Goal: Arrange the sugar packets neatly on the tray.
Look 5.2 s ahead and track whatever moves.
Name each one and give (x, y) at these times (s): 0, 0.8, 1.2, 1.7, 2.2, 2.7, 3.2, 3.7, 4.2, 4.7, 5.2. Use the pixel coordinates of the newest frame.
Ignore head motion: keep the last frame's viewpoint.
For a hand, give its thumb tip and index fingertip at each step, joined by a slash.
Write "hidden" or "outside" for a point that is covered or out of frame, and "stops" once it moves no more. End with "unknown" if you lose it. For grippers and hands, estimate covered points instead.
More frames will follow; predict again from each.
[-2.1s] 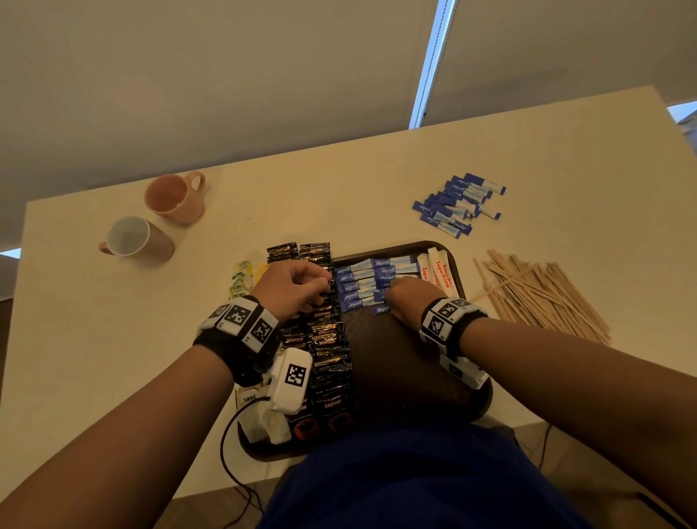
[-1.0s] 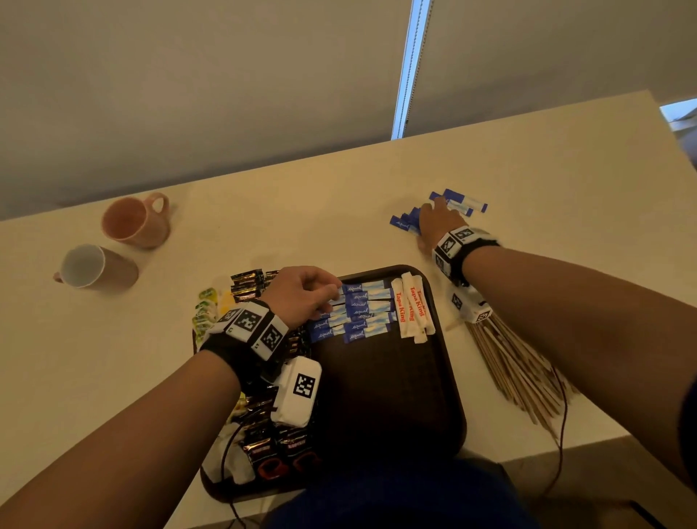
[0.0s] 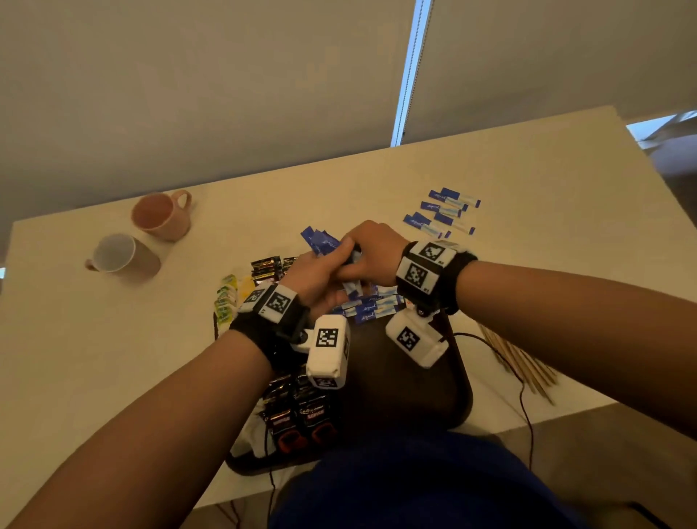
bunch of blue sugar packets: (327, 245) (300, 278) (289, 289) (261, 299) (266, 291) (267, 288) stops
blue sugar packet: hidden (326, 263) (322, 256) (351, 339) (347, 339) (357, 325) (351, 328) (356, 323) (356, 323) (356, 323) (347, 328)
blue sugar packet: hidden hidden (340, 257) (441, 264) stops
blue sugar packet: hidden hidden (335, 288) (305, 297) (312, 293) (313, 291) (314, 291) (319, 281) (334, 283) (388, 345) (384, 346)
left hand: (353, 240)/(363, 254) (318, 267)/(323, 274) (311, 275)/(321, 279) (281, 281)/(292, 286) (289, 276)/(300, 283) (290, 274)/(300, 279) (291, 274)/(301, 280) (292, 269)/(308, 276) (295, 271)/(306, 280) stops
right hand: (331, 274)/(344, 270) (336, 278)/(336, 267) (350, 274)/(349, 268) (369, 331)/(371, 325) (354, 338)/(350, 326) (358, 311)/(359, 304) (358, 323)/(357, 318) (331, 271)/(341, 287) (344, 285)/(345, 285) (392, 346)/(391, 335) (365, 322)/(369, 319)

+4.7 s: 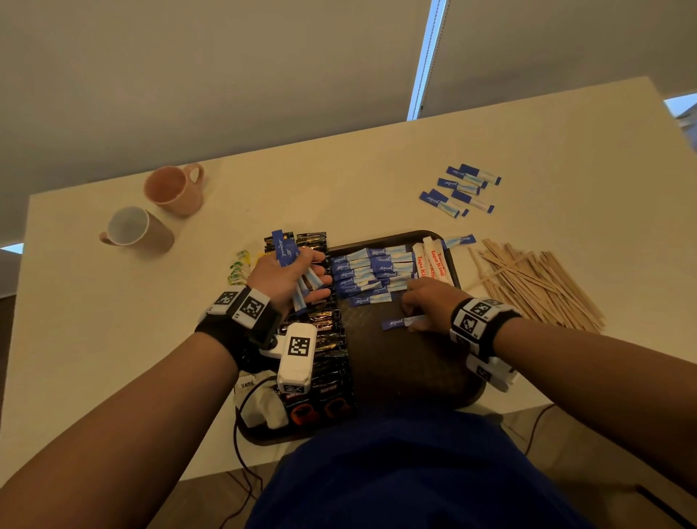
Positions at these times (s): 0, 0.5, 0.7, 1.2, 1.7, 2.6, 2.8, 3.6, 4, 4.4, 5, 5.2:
bunch of blue sugar packets: (293, 262) (289, 262) (287, 261) (288, 262) (293, 262) (293, 262) (299, 258) (302, 246) (312, 253) (304, 250) stops
blue sugar packet: (461, 241) (461, 241) (461, 241) (461, 241) (461, 241) (461, 241) (452, 236) (369, 238) (358, 247) hidden hidden hidden
blue sugar packet: (402, 323) (398, 324) (398, 324) (398, 324) (395, 321) (387, 297) (387, 297) hidden hidden hidden hidden hidden
left hand: (310, 248)/(322, 259) (306, 248)/(318, 259) (304, 248)/(316, 259) (305, 248)/(318, 258) (310, 248)/(323, 258) (310, 248)/(323, 257) (316, 245)/(330, 254) (323, 249)/(327, 258) (342, 263)/(338, 272) (330, 258)/(320, 276) (331, 259)/(323, 271) (333, 260)/(325, 270)
right hand: (406, 324)/(405, 313) (379, 300)/(383, 297) (381, 300)/(384, 297) (386, 302)/(395, 300) (408, 315)/(408, 309) (417, 253)/(419, 251) (464, 246)/(450, 229) (359, 243)/(371, 228) (342, 250)/(353, 251) (377, 255)/(382, 262) (398, 289)/(400, 285) (392, 290)/(394, 282)

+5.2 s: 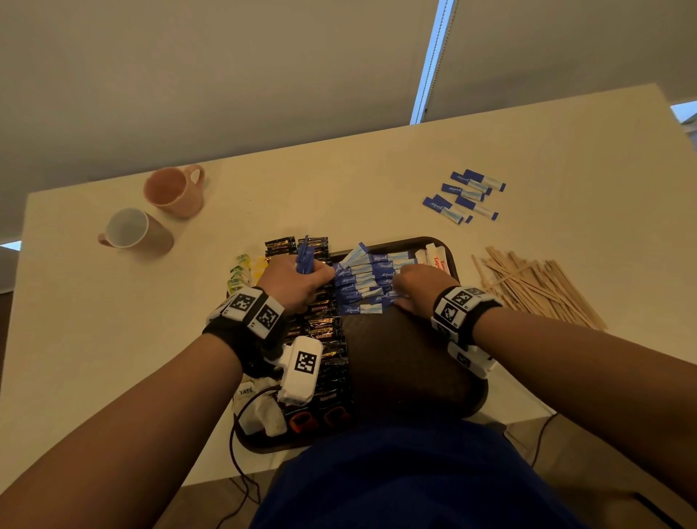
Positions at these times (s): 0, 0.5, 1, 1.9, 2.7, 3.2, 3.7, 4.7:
blue sugar packet: (350, 259) (347, 259) (343, 259) (342, 259) (343, 259) (345, 262) (345, 272) hidden
left hand: (335, 267)/(327, 278) (332, 268)/(326, 280) (325, 268)/(317, 279) (324, 269)/(316, 280) (326, 270)/(318, 280) (327, 273)/(319, 284) (336, 282)/(328, 295) (326, 275)/(312, 292)
right hand: (393, 297)/(395, 289) (383, 299)/(387, 295) (372, 295)/(373, 291) (366, 298)/(366, 291) (368, 301)/(371, 294) (366, 300)/(375, 296) (354, 266)/(352, 264) (367, 303)/(364, 296)

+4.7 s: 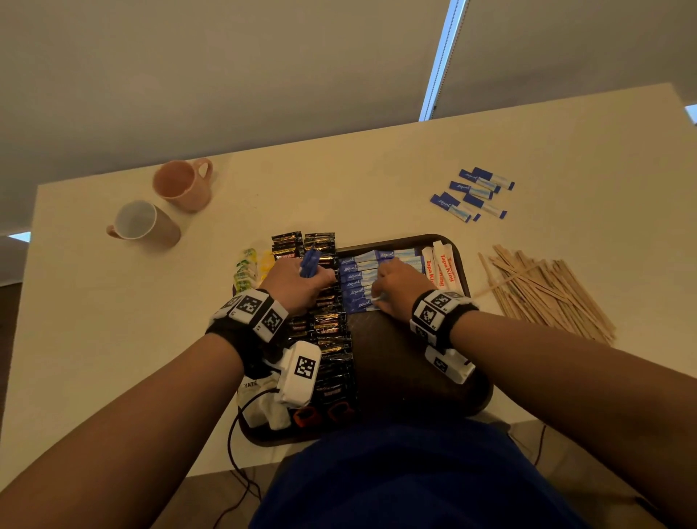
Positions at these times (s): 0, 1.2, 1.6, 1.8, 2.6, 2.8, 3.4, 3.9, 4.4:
bunch of blue sugar packets: (310, 264) (335, 271) (322, 266) (318, 262) (314, 274) (313, 274) (314, 276) (312, 274) (314, 265)
blue sugar packet: hidden (339, 258) (385, 268) (400, 282) (394, 312) (412, 340) (397, 333) (401, 308) (395, 304)
left hand: (333, 270)/(318, 287) (351, 275)/(362, 284) (333, 267)/(345, 283) (330, 265)/(343, 280) (327, 276)/(339, 291) (327, 277)/(339, 291) (328, 276)/(341, 291) (326, 275)/(339, 289) (328, 271)/(346, 268)
right hand: (372, 299)/(370, 292) (343, 260)/(345, 255) (385, 261)/(384, 258) (404, 278)/(404, 274) (398, 292)/(389, 290) (387, 320)/(376, 314) (406, 328)/(405, 323) (409, 306)/(410, 304) (387, 296)/(396, 297)

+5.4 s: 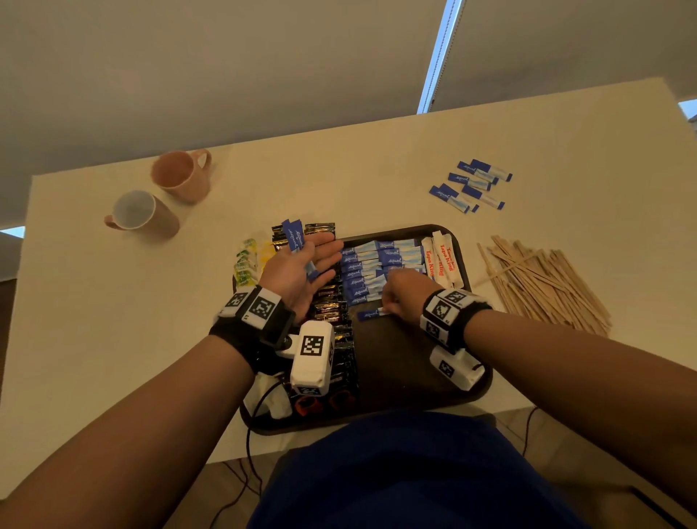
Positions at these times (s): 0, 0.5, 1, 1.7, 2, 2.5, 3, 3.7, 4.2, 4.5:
bunch of blue sugar packets: (298, 242) (299, 248) (328, 251) (327, 255) (329, 256) (328, 252) (331, 250) (342, 267) hidden hidden
blue sugar packet: hidden hidden hidden (410, 322) (409, 328) (409, 323) (404, 302) hidden hidden hidden
left hand: (308, 243)/(334, 238) (309, 247)/(333, 246) (341, 259)/(359, 274) (339, 256)/(354, 269) (345, 256)/(356, 273) (331, 257)/(347, 268) (333, 254)/(353, 260) (351, 270)/(343, 264) (323, 258)/(325, 250) (354, 256)/(358, 251)
right hand: (383, 304)/(383, 305) (376, 304)/(378, 302) (353, 246)/(354, 253) (412, 322)/(406, 316) (410, 320)/(407, 311) (414, 319)/(408, 312) (412, 306)/(407, 300) (354, 263)/(353, 263) (371, 256)/(373, 256) (403, 224)/(400, 226)

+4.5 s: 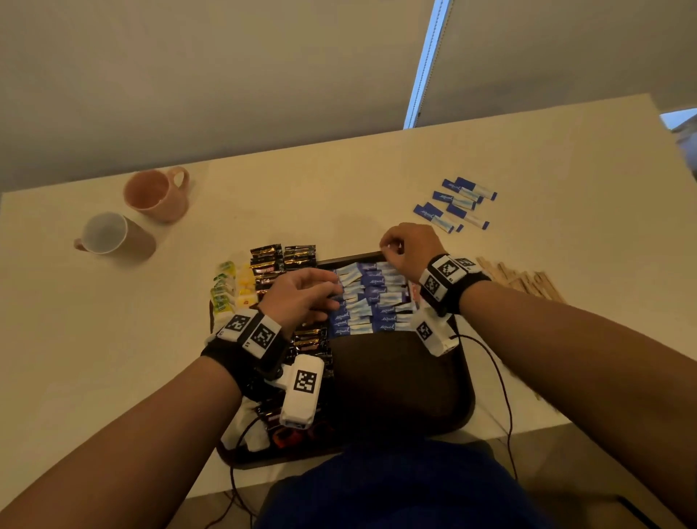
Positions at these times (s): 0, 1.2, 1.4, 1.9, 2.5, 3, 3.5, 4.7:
bunch of blue sugar packets: (455, 204) (447, 204) (461, 186) (380, 222) (339, 264) (287, 278) (298, 279) (303, 285)
blue sugar packet: hidden hidden hidden hidden (342, 251) (350, 277) (349, 274) (346, 273)
left hand: (332, 284)/(337, 278) (381, 254)/(388, 251) (381, 251)/(387, 248) (392, 226)/(391, 230) (341, 257)/(344, 258) (293, 266)/(294, 268) (305, 267)/(302, 268) (315, 283)/(311, 277)
right hand: (385, 247)/(383, 248) (455, 220)/(459, 214) (461, 200)/(465, 200) (387, 242)/(388, 243) (358, 252)/(357, 263) (361, 282)/(366, 277) (359, 263)/(363, 267) (388, 259)/(390, 259)

